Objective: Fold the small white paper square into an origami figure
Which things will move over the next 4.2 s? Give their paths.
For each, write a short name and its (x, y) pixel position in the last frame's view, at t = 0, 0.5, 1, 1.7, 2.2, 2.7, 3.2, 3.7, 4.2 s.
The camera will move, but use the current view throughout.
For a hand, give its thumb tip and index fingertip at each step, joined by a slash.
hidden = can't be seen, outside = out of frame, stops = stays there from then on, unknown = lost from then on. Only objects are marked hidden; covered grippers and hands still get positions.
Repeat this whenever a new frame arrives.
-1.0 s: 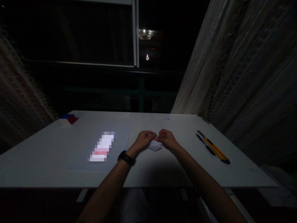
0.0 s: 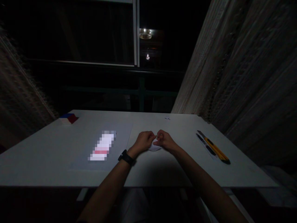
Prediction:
small white folded paper: (155, 145) (155, 145) (156, 144) (155, 141) (155, 141) (156, 142) (157, 139) (156, 142) (157, 143)
right hand: (154, 144)/(159, 138) (154, 143)/(159, 137) (155, 140)/(161, 136) (156, 139)/(159, 134) (156, 139)/(159, 133) (160, 132)/(159, 133) (156, 138)/(158, 133) (156, 141)/(157, 135) (156, 141)/(157, 134)

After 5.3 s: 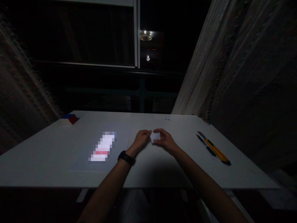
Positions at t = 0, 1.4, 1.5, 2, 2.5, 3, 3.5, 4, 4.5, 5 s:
left hand: (151, 131)/(149, 138) (155, 133)/(152, 141) (155, 134)/(151, 141) (156, 135)/(153, 142) (156, 134)/(153, 141) (157, 135)/(157, 133) (156, 134)/(155, 135) stops
right hand: (155, 142)/(155, 132) (154, 144)/(151, 140) (154, 144)/(152, 140) (154, 146)/(153, 142) (154, 143)/(154, 140) (155, 140)/(156, 139) (154, 139)/(157, 135) (156, 138)/(160, 134) (155, 138)/(158, 135) (155, 139)/(156, 135)

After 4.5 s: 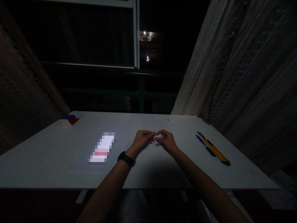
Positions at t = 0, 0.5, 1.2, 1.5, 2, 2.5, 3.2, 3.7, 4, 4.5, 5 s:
small white folded paper: (158, 139) (158, 140) (158, 135) (157, 137) (158, 142) (158, 142) (158, 145) (158, 148) (157, 143) stops
left hand: (155, 133)/(155, 136) (155, 135)/(154, 135) (154, 133)/(154, 132) (154, 134)/(154, 133) (155, 138)/(157, 135) (155, 138)/(156, 136) (156, 139)/(158, 137) (155, 141)/(156, 139) (155, 136)/(154, 139) stops
right hand: (155, 139)/(157, 135) (155, 139)/(156, 135) (155, 141)/(156, 128) (155, 139)/(156, 130) (153, 144)/(153, 135) (153, 145)/(154, 137) (155, 145)/(154, 135) (157, 145)/(155, 139) (157, 138)/(156, 134) (155, 142)/(158, 141) (155, 140)/(158, 138)

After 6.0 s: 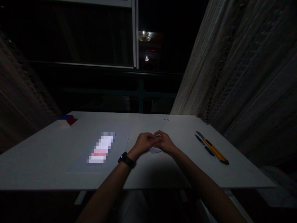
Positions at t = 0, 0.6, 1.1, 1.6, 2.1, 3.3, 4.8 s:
small white folded paper: (155, 147) (155, 146) (153, 147) (154, 143) (155, 138) (155, 137) (154, 140)
left hand: (158, 140)/(155, 141) (155, 138)/(153, 140) (155, 138)/(154, 139) (153, 135)/(151, 137) (154, 133)/(153, 134) (157, 139)/(154, 132) (155, 136)/(153, 132)
right hand: (153, 147)/(155, 137) (153, 145)/(154, 138) (154, 144)/(153, 138) (156, 138)/(153, 134) (153, 139)/(154, 134) (157, 134)/(159, 132) (155, 137)/(156, 137)

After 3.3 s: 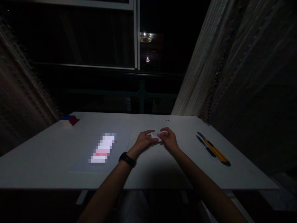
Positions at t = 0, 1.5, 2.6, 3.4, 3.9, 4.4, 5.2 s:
right hand: (158, 135)/(160, 132) (156, 137)/(157, 137) (156, 136)/(157, 137) (157, 135)/(158, 136) (157, 135)/(159, 133) (156, 137)/(157, 134) (157, 137)/(159, 136)

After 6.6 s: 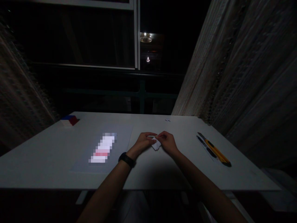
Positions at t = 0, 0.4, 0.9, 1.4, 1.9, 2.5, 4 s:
right hand: (156, 137)/(158, 138) (155, 138)/(158, 137) (157, 141)/(158, 136) (157, 140)/(160, 137) (155, 141)/(160, 139) (155, 143)/(160, 139) (155, 144)/(163, 140)

